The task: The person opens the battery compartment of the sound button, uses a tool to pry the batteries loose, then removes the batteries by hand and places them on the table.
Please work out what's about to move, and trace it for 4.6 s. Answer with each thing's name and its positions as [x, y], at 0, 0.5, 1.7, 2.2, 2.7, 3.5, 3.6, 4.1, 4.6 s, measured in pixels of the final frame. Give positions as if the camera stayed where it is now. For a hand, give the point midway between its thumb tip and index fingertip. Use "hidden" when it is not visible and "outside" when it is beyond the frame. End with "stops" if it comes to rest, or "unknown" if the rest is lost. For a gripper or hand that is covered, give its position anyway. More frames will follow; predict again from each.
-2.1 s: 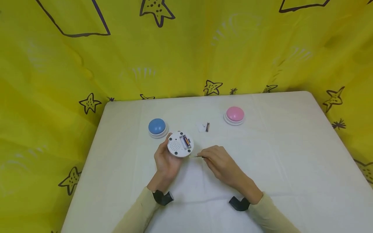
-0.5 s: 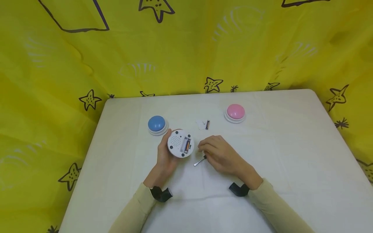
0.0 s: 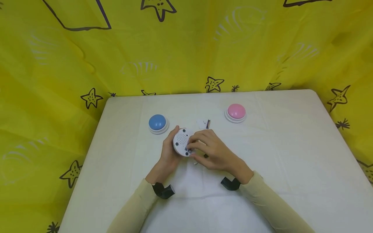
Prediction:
white round sound button: [183, 142] [184, 142] [186, 144] [182, 143] [181, 144] [175, 139] [174, 138] [180, 133] [184, 132]
black and copper battery: hidden hidden [203, 134] [213, 124] stops
left hand: [186, 128] [187, 128] [184, 127] [182, 128] [181, 128] [174, 126] [173, 126] [174, 124] [177, 124]
right hand: [192, 153] [193, 153] [207, 131] [218, 120] [217, 123] [216, 123] [216, 123] [201, 129] [198, 129]

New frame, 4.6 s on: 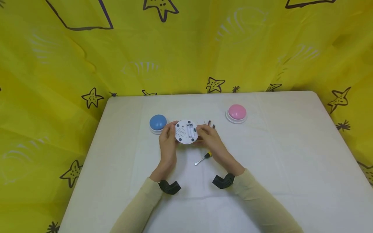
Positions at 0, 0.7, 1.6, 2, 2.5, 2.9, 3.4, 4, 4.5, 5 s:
pink sound button: [237, 113] [237, 113] [237, 113] [237, 113] [237, 113] [237, 114] [238, 114] [240, 111] [234, 115] [216, 123]
left hand: [178, 124] [182, 129] [182, 125] [201, 123] [224, 118] [231, 115] [234, 114] [236, 112] [233, 112] [221, 119]
right hand: [199, 129] [198, 126] [206, 126] [224, 119] [239, 116] [243, 113] [244, 113] [245, 112] [239, 118] [220, 129]

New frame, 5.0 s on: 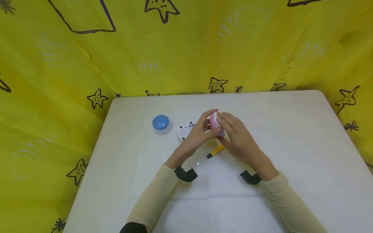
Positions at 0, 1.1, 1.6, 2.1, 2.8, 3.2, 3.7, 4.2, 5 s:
pink sound button: [217, 124] [200, 131] [198, 129] [195, 129] [195, 129] [194, 129] [195, 131] [195, 131] [190, 134]
white battery cover: hidden hidden hidden hidden [200, 130] [200, 130] [202, 131] [203, 131] [225, 123]
red and orange battery: hidden hidden hidden hidden hidden hidden hidden [198, 132] [190, 134]
left hand: [222, 119] [198, 118] [198, 119] [199, 120] [199, 120] [197, 120] [197, 121] [197, 121] [190, 122]
right hand: [221, 130] [199, 130] [201, 126] [201, 128] [204, 129] [207, 127] [208, 127] [209, 127] [232, 118]

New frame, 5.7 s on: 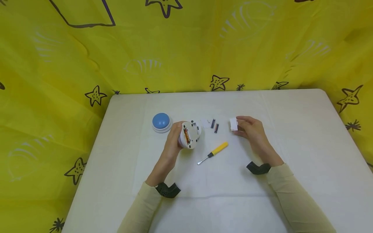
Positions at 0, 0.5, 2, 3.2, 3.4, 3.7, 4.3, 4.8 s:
pink sound button: [188, 135] [188, 135] [182, 139] [180, 130] [180, 129] [181, 129] [183, 130] [180, 130]
yellow-handled screwdriver: [213, 153] [213, 153] [214, 153] [213, 145] [214, 143] [213, 139] [214, 140] [215, 141]
red and orange battery: [187, 135] [187, 135] [180, 140] [179, 132] stops
left hand: [187, 124] [187, 124] [179, 127] [174, 121] [173, 120] [176, 121] [181, 123] [176, 122]
right hand: [241, 119] [238, 121] [220, 146] [219, 146] [219, 145] [218, 142] stops

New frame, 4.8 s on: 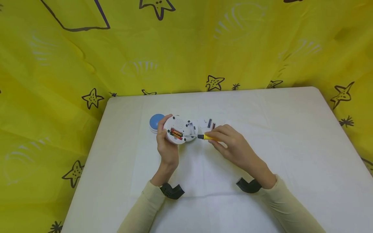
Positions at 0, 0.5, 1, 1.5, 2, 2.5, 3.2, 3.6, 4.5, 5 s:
pink sound button: [176, 130] [175, 130] [175, 129] [177, 130] [177, 130] [178, 130] [180, 131] [181, 131] [185, 133] [188, 135]
yellow-handled screwdriver: [203, 137] [203, 138] [201, 139] [202, 139] [205, 140] [206, 148] [208, 159] stops
red and orange battery: [177, 133] [175, 132] [174, 132] [175, 132] [176, 132] [177, 132] [179, 133] [180, 133] [185, 135] [189, 137]
left hand: [171, 122] [168, 122] [167, 121] [168, 122] [168, 122] [169, 122] [173, 123] [174, 122] [178, 124] [182, 127]
right hand: [211, 140] [210, 141] [209, 143] [209, 143] [212, 142] [213, 148] [213, 159] [214, 160] [204, 143] [199, 142]

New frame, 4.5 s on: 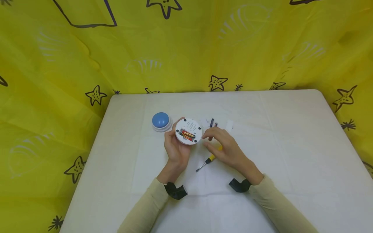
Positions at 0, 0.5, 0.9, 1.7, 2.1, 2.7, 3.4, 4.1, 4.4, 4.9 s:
pink sound button: [188, 131] [191, 133] [192, 134] [193, 134] [194, 135] [192, 133] [192, 134] [191, 134] [191, 134] [192, 139]
red and orange battery: [188, 134] [192, 136] [195, 137] [197, 136] [205, 133] [220, 124] [217, 133] stops
left hand: [181, 123] [185, 125] [189, 128] [190, 128] [189, 127] [187, 126] [187, 126] [185, 125] [185, 125] [190, 125]
right hand: [207, 142] [202, 140] [203, 141] [204, 139] [211, 131] [227, 120] [222, 131] [221, 133] [222, 132] [216, 149]

